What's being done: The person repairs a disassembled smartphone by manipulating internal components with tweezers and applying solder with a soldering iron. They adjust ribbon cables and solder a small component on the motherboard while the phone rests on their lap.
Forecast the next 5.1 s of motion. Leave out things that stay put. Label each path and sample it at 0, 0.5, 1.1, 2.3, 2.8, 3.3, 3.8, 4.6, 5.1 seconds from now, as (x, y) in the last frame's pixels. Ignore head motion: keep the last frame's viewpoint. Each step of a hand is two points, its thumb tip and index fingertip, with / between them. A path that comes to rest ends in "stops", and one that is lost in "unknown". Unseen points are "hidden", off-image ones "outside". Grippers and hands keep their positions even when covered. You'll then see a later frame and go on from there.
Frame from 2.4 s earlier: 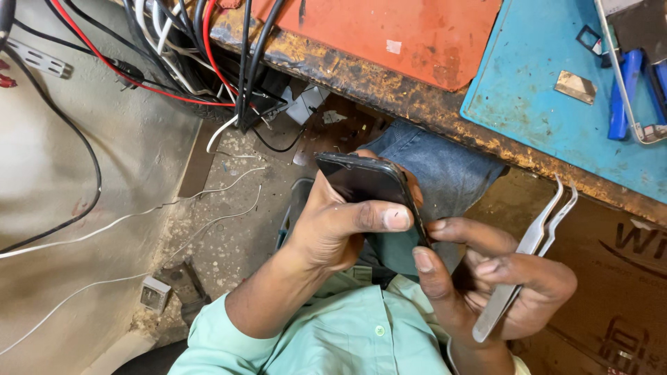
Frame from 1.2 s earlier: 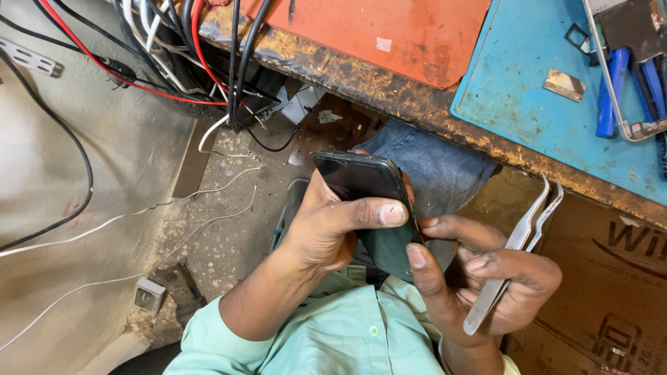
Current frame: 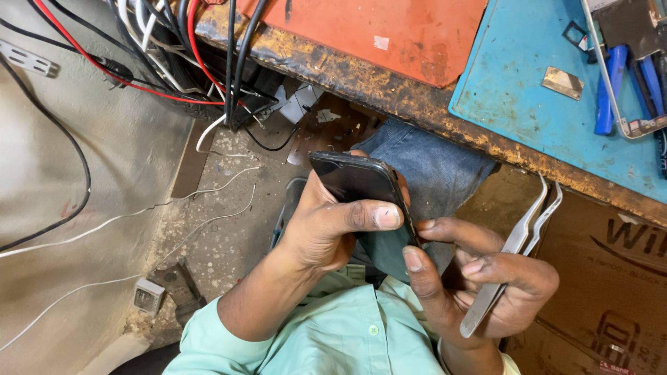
opened Oppo smartphone: (371, 208) (370, 208) (368, 208) (363, 207) (364, 208) (363, 213) (332, 275) (319, 270) (317, 254)
curved metal tweezers: (509, 258) (509, 258) (508, 259) (504, 265) (506, 267) (508, 277) (527, 335) (539, 330) (450, 266)
left hand: (392, 217)/(385, 199) (390, 218)/(380, 194) (388, 222)/(378, 195) (379, 229)/(368, 200) (379, 232)/(368, 202) (376, 239)/(359, 209) (301, 313)/(312, 265) (271, 313)/(286, 269) (258, 304)/(284, 259)
right hand: (419, 256)/(489, 256) (417, 256)/(489, 259) (414, 256)/(486, 259) (406, 262)/(476, 268) (407, 265)/(479, 268) (403, 271)/(479, 280) (359, 321)/(390, 298) (349, 324)/(377, 307) (368, 344)/(437, 266)

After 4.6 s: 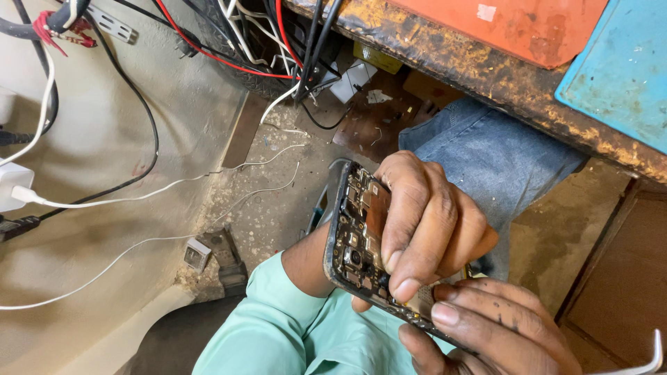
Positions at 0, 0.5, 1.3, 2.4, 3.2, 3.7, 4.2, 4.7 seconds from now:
opened Oppo smartphone: (391, 266) (395, 248) (413, 249) (452, 226) (506, 84) (487, 87) (480, 91) (484, 79)
curved metal tweezers: (641, 367) (535, 281) (550, 281) (604, 299) (663, 83) (634, 75) (635, 113) (648, 156)
left hand: (351, 304)/(378, 262) (346, 294)/(385, 251) (357, 268)/(408, 238) (444, 170)/(536, 119) (446, 125)/(432, 91) (456, 118)/(448, 89) (457, 111)/(444, 85) (449, 110)/(447, 87)
right hand: (404, 324)/(442, 312) (432, 348)/(517, 279) (449, 334)/(533, 274) (452, 305)/(572, 282) (521, 152)/(628, 79) (509, 147)/(601, 76) (526, 143)/(596, 112) (574, 147)/(609, 143)

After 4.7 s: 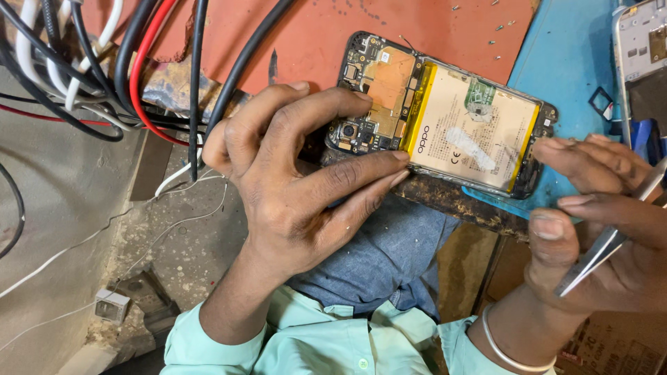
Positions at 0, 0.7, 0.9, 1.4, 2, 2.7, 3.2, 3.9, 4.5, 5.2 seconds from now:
opened Oppo smartphone: (444, 117) (439, 119) (440, 114) (438, 115) (442, 114) (446, 125) (469, 109) stops
curved metal tweezers: (620, 229) (545, 234) (464, 251) (457, 238) (482, 245) (549, 243) (585, 255) (579, 248) (558, 334) (497, 337)
small white solder paste jar: hidden hidden hidden hidden hidden hidden hidden hidden (370, 229) (397, 258)
left hand: (401, 179)/(398, 151) (402, 177)/(393, 155) (401, 173)/(394, 153) (404, 177)/(392, 150) (407, 173)/(395, 151) (410, 216)/(387, 150) outside outside (378, 231)/(355, 215) (407, 262)/(429, 274)
right hand: (541, 208)/(579, 200) (542, 270)/(554, 210) (445, 248)/(468, 231) (433, 236)/(458, 223) (471, 242)/(497, 226) (536, 247)/(571, 229) (568, 237)/(602, 226) (566, 231)/(601, 207) (535, 312)/(572, 302) (453, 298)/(478, 289)

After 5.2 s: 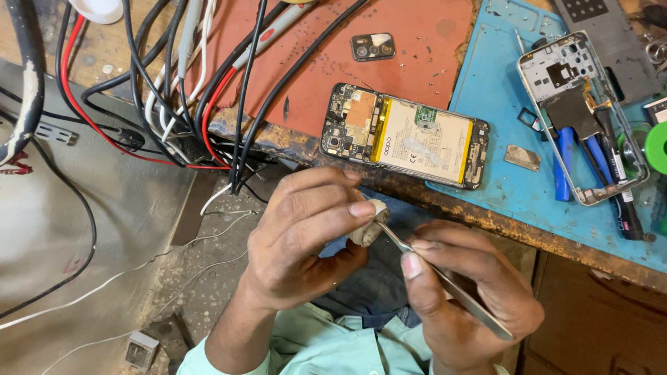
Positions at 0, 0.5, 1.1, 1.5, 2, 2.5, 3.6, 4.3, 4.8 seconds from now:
curved metal tweezers: (443, 279) (434, 279) (448, 268) (479, 255) (468, 225) (443, 207) (429, 201) (426, 197) (432, 191)
small white solder paste jar: (361, 221) (355, 221) (350, 215) (226, 126) (231, 25) (229, 30) (219, 44) hidden hidden
left hand: (374, 234)/(366, 203) (359, 246)/(346, 202) (355, 235)/(341, 190) (245, 127)/(181, 98) (229, 51)/(202, 26) (219, 62)/(187, 31) (369, 167)/(367, 145) stops
right hand: (409, 255)/(425, 247) (402, 256)/(420, 246) (423, 256)/(435, 247) (463, 255)/(485, 234) (456, 231)/(486, 214) (436, 208)/(456, 197) (426, 203)/(445, 195) (422, 200)/(441, 193) (435, 198)/(447, 183)

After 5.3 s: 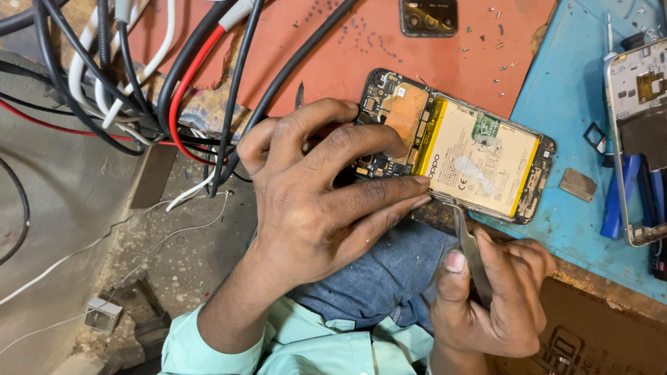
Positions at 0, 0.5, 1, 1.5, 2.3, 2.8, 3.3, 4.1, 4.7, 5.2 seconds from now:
curved metal tweezers: (471, 253) (470, 254) (466, 253) (480, 260) (469, 237) (467, 240) (471, 245) (459, 243) (461, 246) (466, 252)
right hand: (453, 250)/(479, 235) (452, 245)/(479, 228) (451, 245)/(480, 227) (467, 264)/(490, 236) (468, 241)/(483, 237) (464, 240)/(478, 238) (466, 244)/(484, 240) (452, 248)/(478, 243) (454, 250)/(480, 245) (457, 252)/(485, 253)

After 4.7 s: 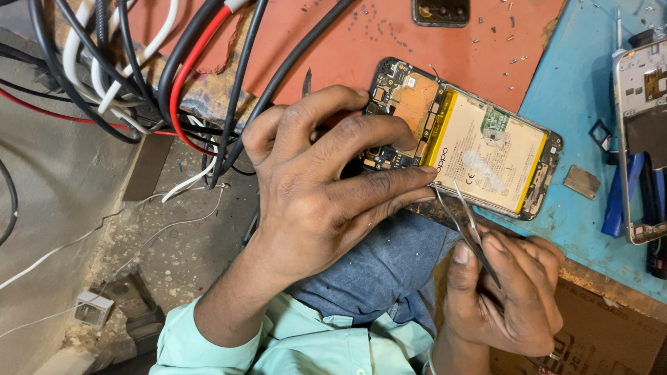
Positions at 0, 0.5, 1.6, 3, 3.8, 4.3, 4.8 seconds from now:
curved metal tweezers: (473, 240) (479, 246) (478, 248) outside stops
left hand: (428, 204)/(433, 168) (431, 200)/(420, 175) (430, 202)/(421, 178) outside unknown
right hand: (464, 244)/(492, 239) (468, 246)/(498, 248) (467, 247)/(498, 252) unknown

